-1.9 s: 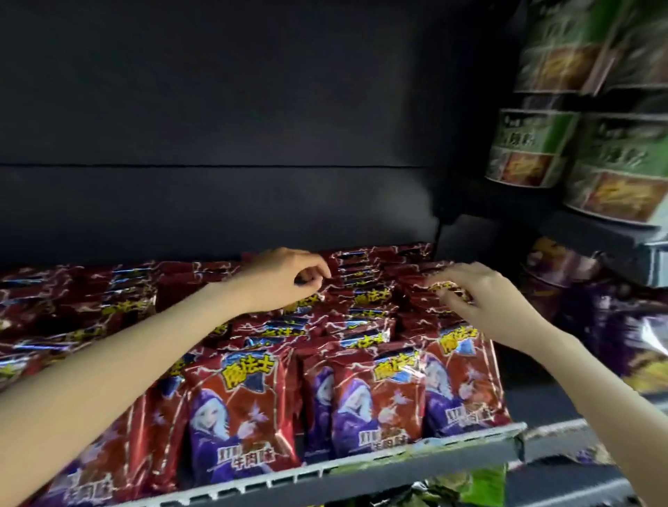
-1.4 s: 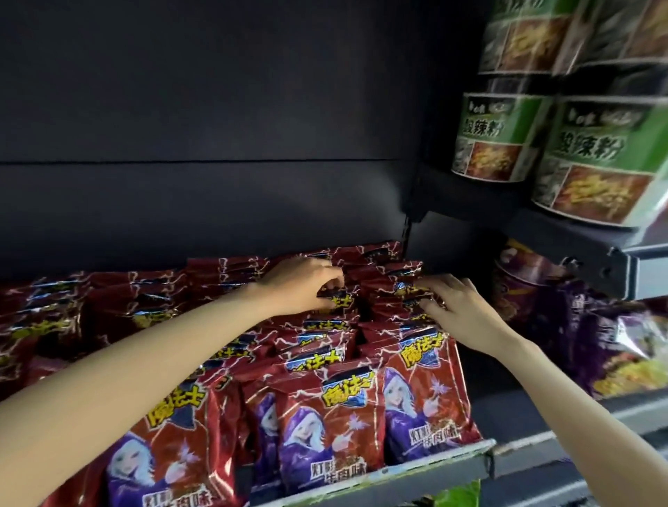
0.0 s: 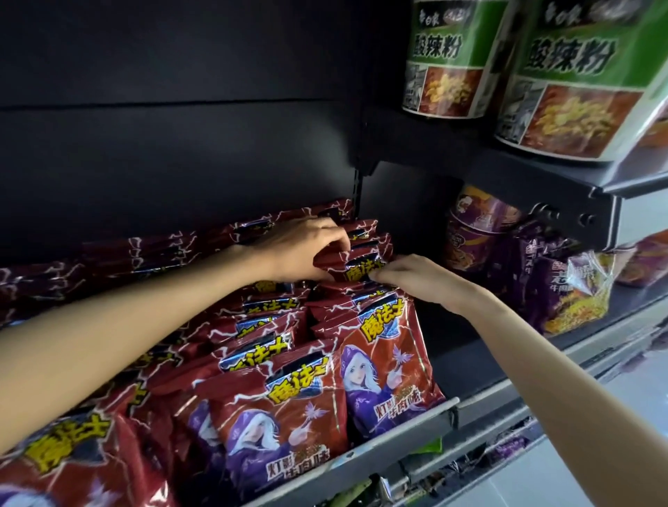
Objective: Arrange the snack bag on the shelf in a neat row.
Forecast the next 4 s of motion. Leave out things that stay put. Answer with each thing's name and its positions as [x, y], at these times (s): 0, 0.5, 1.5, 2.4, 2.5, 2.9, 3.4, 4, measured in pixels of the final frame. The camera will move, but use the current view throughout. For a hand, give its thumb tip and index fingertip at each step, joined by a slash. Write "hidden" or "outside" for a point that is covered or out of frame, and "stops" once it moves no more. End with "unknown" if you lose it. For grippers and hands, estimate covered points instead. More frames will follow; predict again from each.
red snack bag with yellow logo: [356, 269] [353, 267] [353, 256] [353, 256] [353, 256] hidden hidden hidden
red snack bag with yellow logo: hidden hidden [285, 294] [274, 302] [274, 302] [261, 307] hidden hidden
red snack bag with yellow logo: hidden hidden hidden hidden hidden [139, 360] [148, 351] [160, 339]
left hand: [341, 283]/[349, 250] [328, 263]/[336, 242] [298, 288]/[295, 253] [249, 299]/[290, 260] [272, 308]/[284, 261] [175, 306]/[186, 291] [153, 355]/[176, 320] [170, 344]/[178, 298]
right hand: [366, 273]/[364, 283] [372, 276]/[368, 276] [334, 281]/[348, 300] [323, 292]/[300, 302] [322, 290]/[300, 300] [290, 270]/[270, 275] [206, 311]/[185, 317] [224, 311]/[204, 293]

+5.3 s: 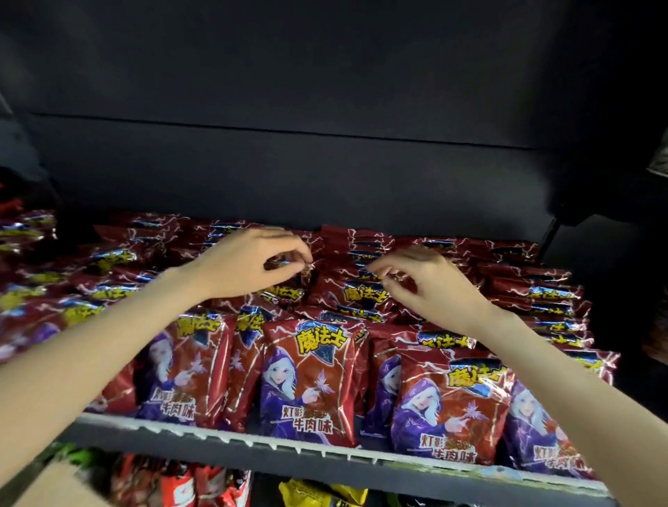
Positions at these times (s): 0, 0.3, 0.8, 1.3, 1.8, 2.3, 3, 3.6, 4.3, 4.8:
red snack bag with yellow logo: hidden [277, 297] [277, 297] [262, 292] [269, 287] [276, 285] [271, 282] hidden hidden hidden
red snack bag with yellow logo: hidden hidden hidden hidden hidden hidden [169, 275] [178, 272] [194, 269] [199, 271]
left hand: [307, 264]/[314, 260] [266, 292]/[282, 272] [278, 295]/[285, 288] [262, 278]/[271, 277] [257, 293]/[279, 266] [262, 294]/[282, 265] [233, 246]/[246, 233] [182, 274]/[194, 263] [189, 282]/[214, 249] [196, 282]/[220, 249]
right hand: [382, 278]/[367, 268] [334, 281]/[315, 266] [313, 280]/[304, 270] [278, 299]/[280, 283] [276, 295]/[275, 268] [285, 292]/[283, 264] [291, 256]/[286, 244] [194, 275]/[192, 249] [190, 272]/[233, 261] [199, 335]/[208, 274]

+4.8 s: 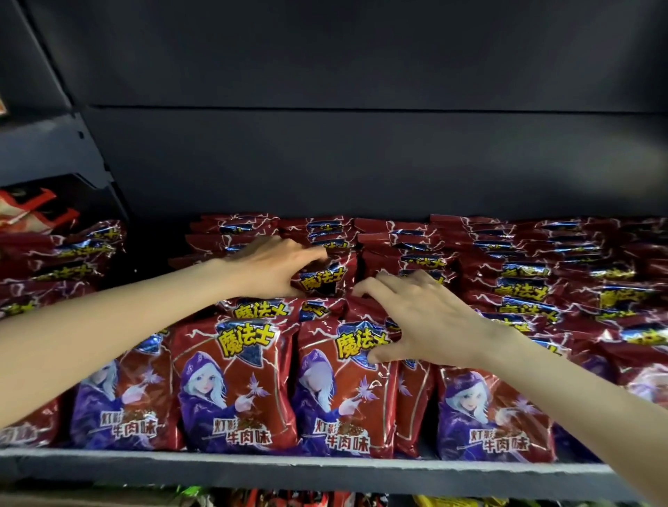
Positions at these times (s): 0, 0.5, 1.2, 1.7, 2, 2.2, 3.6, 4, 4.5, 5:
red snack bag with yellow logo: hidden hidden [220, 276] [226, 272] [221, 280] [226, 280] [155, 300] [155, 300] hidden hidden
red snack bag with yellow logo: [318, 310] [318, 310] [318, 310] [318, 310] [318, 310] [318, 310] [318, 310] [318, 310] [293, 299] [307, 291]
left hand: [310, 291]/[329, 251] [316, 288]/[326, 253] [204, 283]/[218, 249] [224, 284]/[237, 263] [219, 314]/[244, 254] [225, 306]/[253, 248] [152, 281]/[167, 270] [200, 278]/[219, 258] [270, 320]/[287, 289] [272, 281]/[279, 259]
right hand: [360, 354]/[350, 282] [376, 350]/[354, 282] [290, 265]/[268, 254] [287, 260]/[277, 250] [260, 314]/[269, 267] [275, 323]/[261, 270] [224, 297]/[228, 285] [333, 270]/[326, 259] [319, 316]/[285, 272] [322, 308]/[292, 267]

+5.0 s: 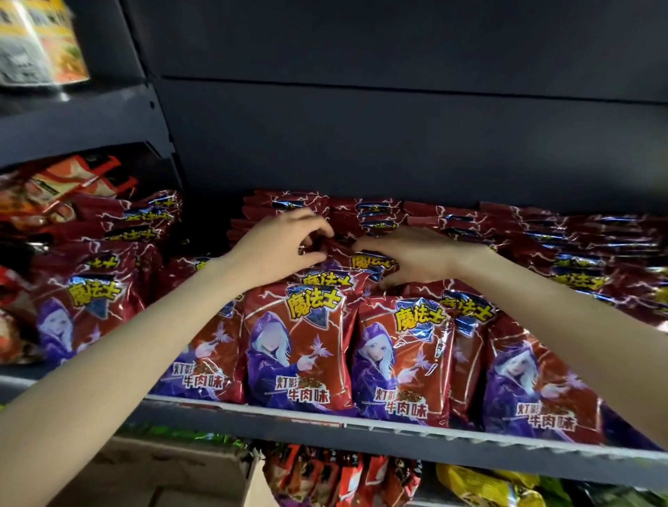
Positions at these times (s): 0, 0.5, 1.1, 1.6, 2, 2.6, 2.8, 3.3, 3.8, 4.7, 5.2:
red snack bag with yellow logo: [362, 267] [352, 271] [376, 270] stops
left hand: [329, 255]/[335, 235] [343, 280]/[349, 239] [346, 265]/[377, 232] [417, 251]/[424, 226] [473, 296]/[454, 277] outside outside outside outside [650, 298]/[657, 267] [655, 302]/[652, 269]
right hand: [372, 285]/[344, 244] [361, 293]/[349, 239] [442, 289]/[444, 251] [484, 288]/[455, 266] [484, 273]/[463, 257] outside outside outside outside outside outside

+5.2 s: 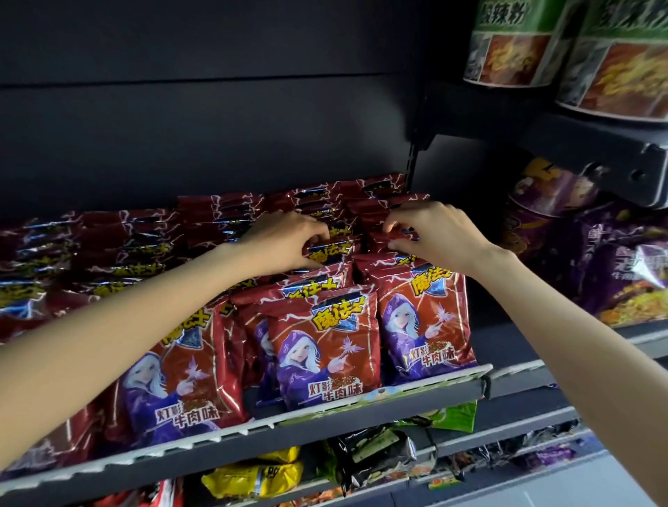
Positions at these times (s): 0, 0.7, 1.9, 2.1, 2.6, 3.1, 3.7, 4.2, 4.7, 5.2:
left hand: [325, 265]/[329, 233] [245, 266]/[250, 246] [251, 272]/[246, 249] [246, 268]/[240, 250] [121, 251]/[132, 241] [146, 309]/[165, 268] [154, 307]/[159, 258] [173, 297]/[165, 250] [172, 295]/[153, 253] [116, 286]/[108, 261]
right hand: [387, 242]/[384, 226] [311, 250]/[297, 237] [307, 279]/[291, 266] [306, 283]/[288, 278] [219, 248]/[208, 250] [201, 289]/[193, 266] [221, 290]/[167, 262] unknown

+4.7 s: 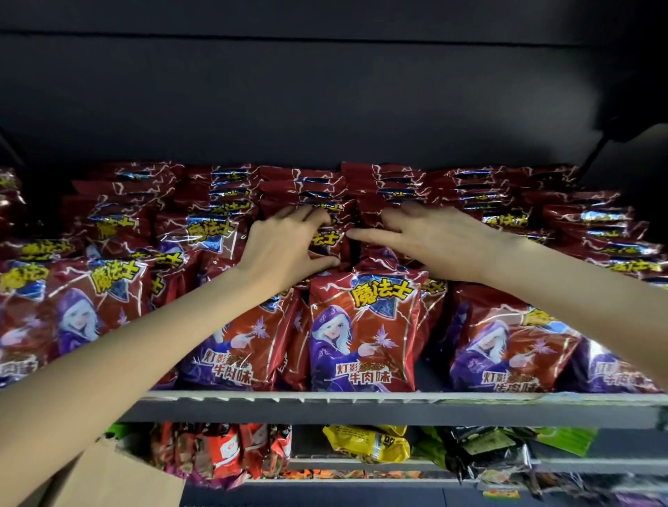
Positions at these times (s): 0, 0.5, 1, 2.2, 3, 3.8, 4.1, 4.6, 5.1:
red snack bag with yellow logo: [200, 238] [200, 238] [200, 238] [225, 250] [213, 244] [187, 242] hidden hidden hidden
left hand: [344, 256]/[328, 213] [302, 238]/[293, 215] [329, 243]/[303, 228] [205, 243]/[239, 208] [201, 240]/[228, 204] [105, 182]/[123, 176] [57, 230]/[77, 223] [69, 241]/[80, 226] [76, 239]/[81, 233]
right hand: [413, 241]/[345, 218] [391, 242]/[381, 221] [364, 240]/[353, 215] [286, 257]/[269, 216] [306, 255]/[259, 205] [240, 199]/[225, 179] [136, 217]/[143, 215] [109, 217]/[110, 190] [119, 220]/[121, 191]

